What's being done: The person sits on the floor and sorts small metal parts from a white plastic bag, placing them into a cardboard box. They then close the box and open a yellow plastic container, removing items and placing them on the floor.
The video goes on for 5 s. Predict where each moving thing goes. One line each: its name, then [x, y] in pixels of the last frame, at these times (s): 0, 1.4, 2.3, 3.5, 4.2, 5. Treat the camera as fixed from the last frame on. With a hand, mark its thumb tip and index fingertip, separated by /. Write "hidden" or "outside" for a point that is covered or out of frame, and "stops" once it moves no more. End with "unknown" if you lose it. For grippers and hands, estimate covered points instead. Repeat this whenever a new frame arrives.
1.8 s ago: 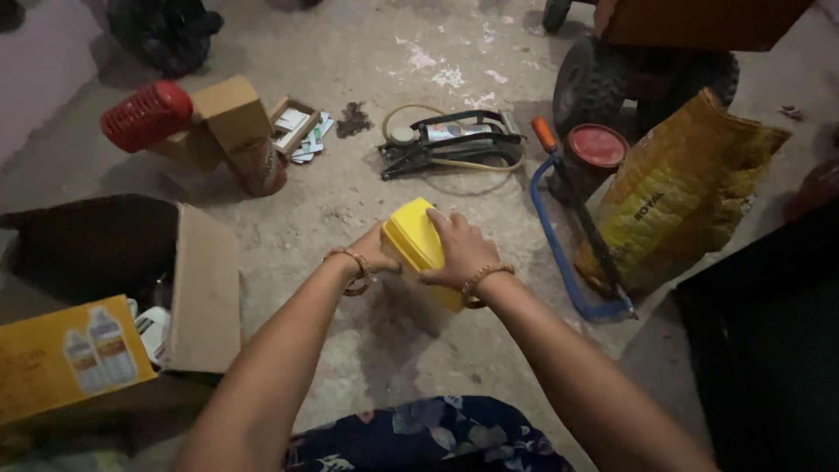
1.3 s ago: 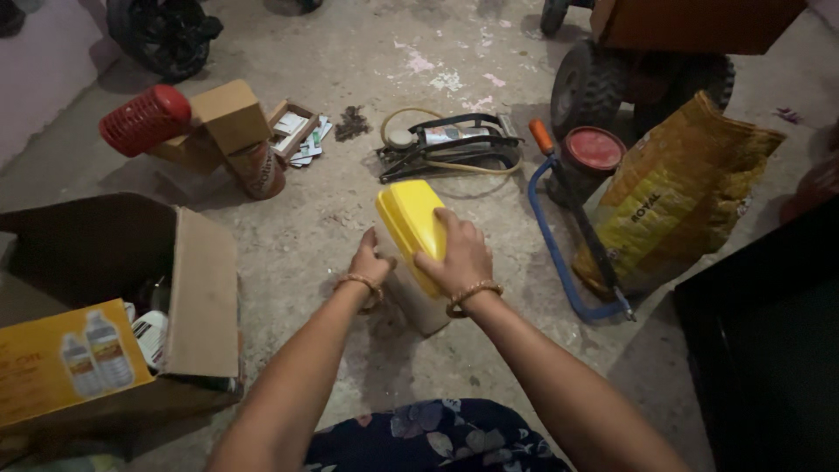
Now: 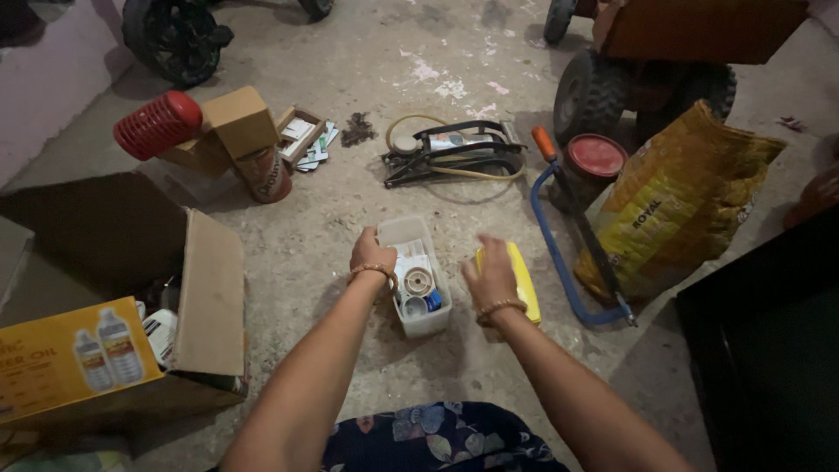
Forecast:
translucent plastic container: [414, 275] [418, 269] [412, 271] [416, 285] [413, 298] [404, 289]
small round white-lidded jar: [417, 283] hidden [449, 241] [479, 304] stops
folded white papers: [410, 254] [410, 254] [410, 254] hidden hidden [452, 245]
left hand: [388, 250]/[378, 231] [417, 212]/[419, 209] [399, 212]/[397, 211] [441, 237]/[436, 222] [454, 247]/[448, 231] [406, 228]/[404, 226]
right hand: [461, 262]/[478, 234] [421, 305]/[420, 285] [463, 249]/[464, 235] [418, 276]/[413, 243] [424, 305]/[423, 282] [460, 238]/[456, 225]

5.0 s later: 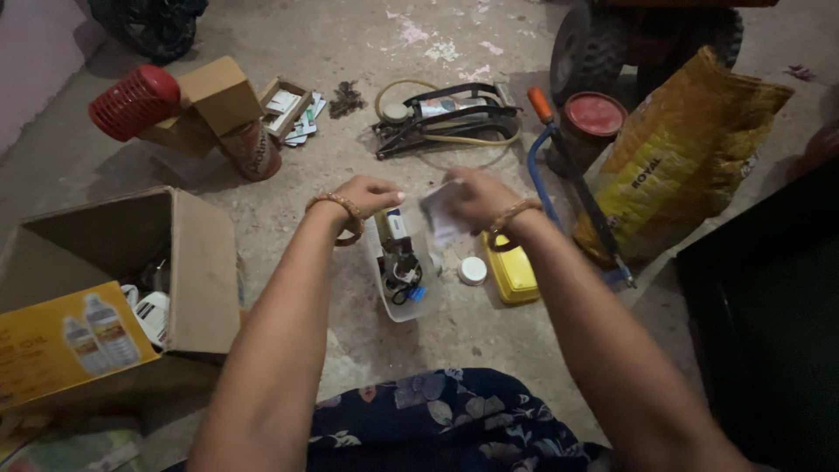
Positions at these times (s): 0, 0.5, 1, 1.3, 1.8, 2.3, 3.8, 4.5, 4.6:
folded white papers: [444, 214] [468, 251] stops
keys on a black cord: [401, 282] [401, 282] hidden hidden hidden [443, 234] [455, 279] [479, 295] [479, 295]
left hand: [399, 200]/[398, 198] [404, 201]/[402, 198] [418, 212]/[409, 205] [441, 221]/[433, 207] [431, 213]/[423, 203] [397, 208]/[394, 203] [397, 210]/[396, 202] [395, 219]/[398, 202] [393, 221]/[400, 201]
right hand: [454, 208]/[450, 194] [480, 241]/[498, 202] [407, 269]/[403, 263] [418, 300]/[406, 268] [414, 273]/[408, 266] [462, 201]/[454, 184] [471, 261]/[471, 254] [470, 234]/[469, 235] [468, 236]/[467, 238]

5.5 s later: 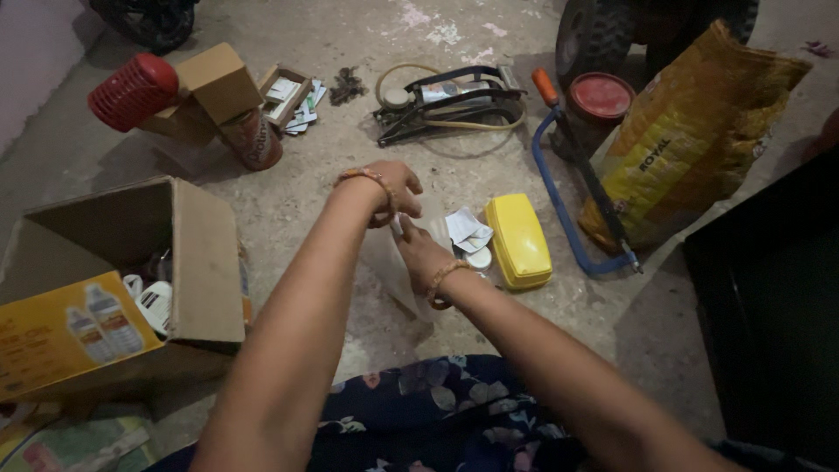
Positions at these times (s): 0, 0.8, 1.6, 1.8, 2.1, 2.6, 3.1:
key ring bunch with white and blue tags: hidden hidden hidden [426, 237] [460, 192] [466, 236] [462, 236]
left hand: [414, 217]/[416, 192] [414, 222]/[417, 193] [426, 210]/[416, 188] [422, 198]/[412, 192] [407, 200]/[398, 193] [400, 197]/[390, 191] [401, 196]/[390, 187]
right hand: [418, 275]/[396, 225] [417, 286]/[409, 263] [425, 264]/[422, 254] [429, 247]/[441, 225] [474, 200]/[481, 186] [476, 242]/[485, 231] [474, 228]/[482, 231]

